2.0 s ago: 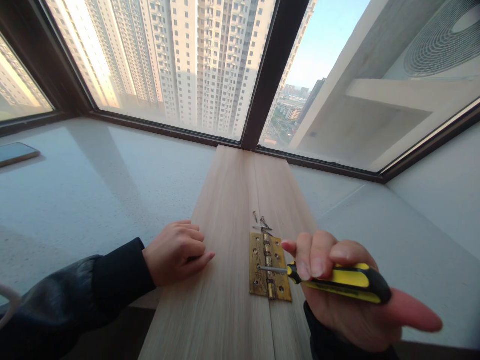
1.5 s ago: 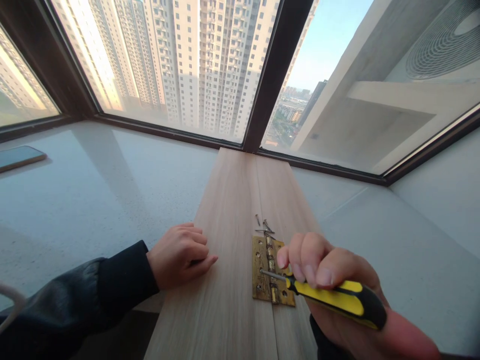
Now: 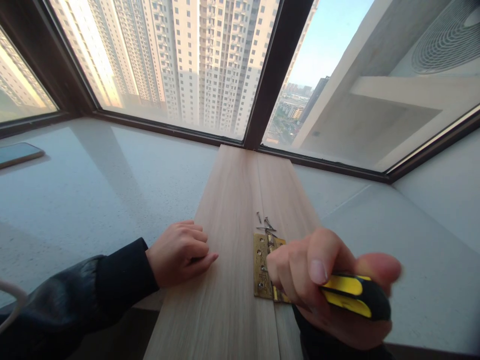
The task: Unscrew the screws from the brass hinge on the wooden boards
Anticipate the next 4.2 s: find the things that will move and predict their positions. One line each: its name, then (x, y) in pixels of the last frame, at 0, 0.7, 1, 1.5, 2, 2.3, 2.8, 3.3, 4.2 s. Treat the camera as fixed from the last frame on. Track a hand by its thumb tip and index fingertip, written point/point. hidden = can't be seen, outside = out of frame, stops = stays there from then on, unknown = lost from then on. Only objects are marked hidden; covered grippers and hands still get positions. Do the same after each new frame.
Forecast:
yellow and black screwdriver: (331, 288) (336, 288) (348, 287) (348, 293) (352, 291) (350, 279) (353, 284) (362, 290) (362, 309)

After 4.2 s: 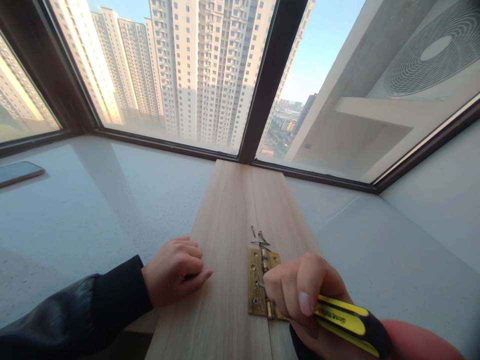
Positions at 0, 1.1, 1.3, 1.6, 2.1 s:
yellow and black screwdriver: (329, 314) (317, 302) (324, 307) (329, 299) (351, 304)
right hand: (367, 318)/(309, 317) (399, 351)/(308, 303) (383, 290)/(309, 315) unknown

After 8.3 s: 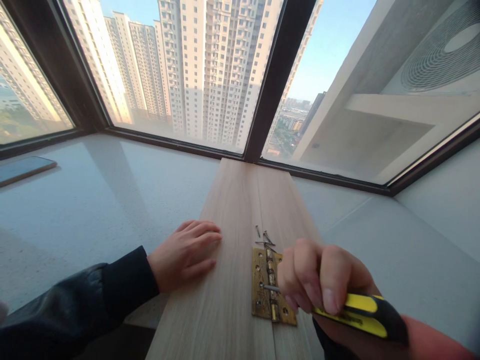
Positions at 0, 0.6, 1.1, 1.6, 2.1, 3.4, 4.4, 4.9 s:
yellow and black screwdriver: hidden (366, 285) (296, 286) (286, 223) (328, 223) (328, 293) (322, 312) (327, 319)
small metal screw: hidden (262, 282) (266, 247) (267, 234) stops

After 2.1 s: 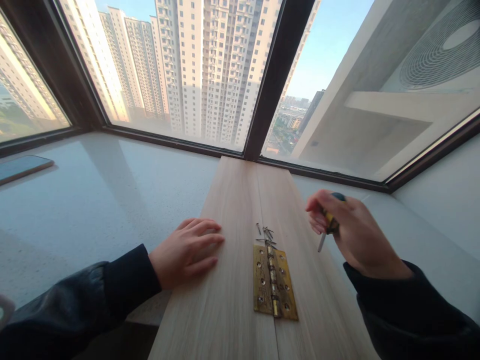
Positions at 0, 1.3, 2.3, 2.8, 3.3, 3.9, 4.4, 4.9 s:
yellow and black screwdriver: (330, 220) (333, 289) (327, 307) (332, 314) (332, 313) (325, 315) (319, 295) (330, 309)
right hand: (321, 191)/(310, 214) (399, 276)/(334, 305) (413, 329)/(339, 280) outside/(336, 310) (395, 304)/(340, 297) (392, 299)/(320, 306) (390, 326)/(318, 269) outside/(335, 302)

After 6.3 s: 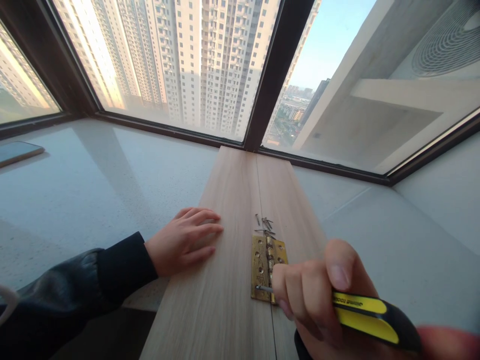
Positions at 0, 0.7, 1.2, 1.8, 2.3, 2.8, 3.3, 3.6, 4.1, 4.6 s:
yellow and black screwdriver: (345, 311) (345, 306) (338, 300) (333, 284) (349, 293) (352, 291) (351, 288) (343, 277) (350, 277) (347, 277)

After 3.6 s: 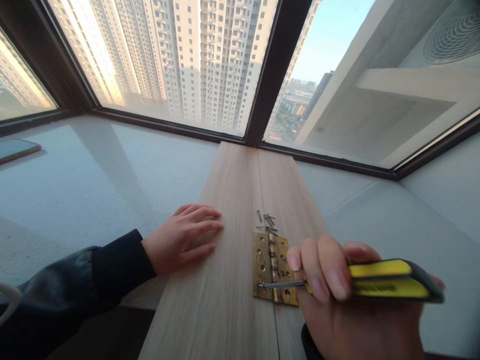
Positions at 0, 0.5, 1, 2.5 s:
yellow and black screwdriver: (356, 281) (364, 281) (361, 280) (306, 308)
right hand: (459, 278)/(356, 257) outside/(371, 252) (462, 302)/(368, 249) (285, 297)/(272, 300)

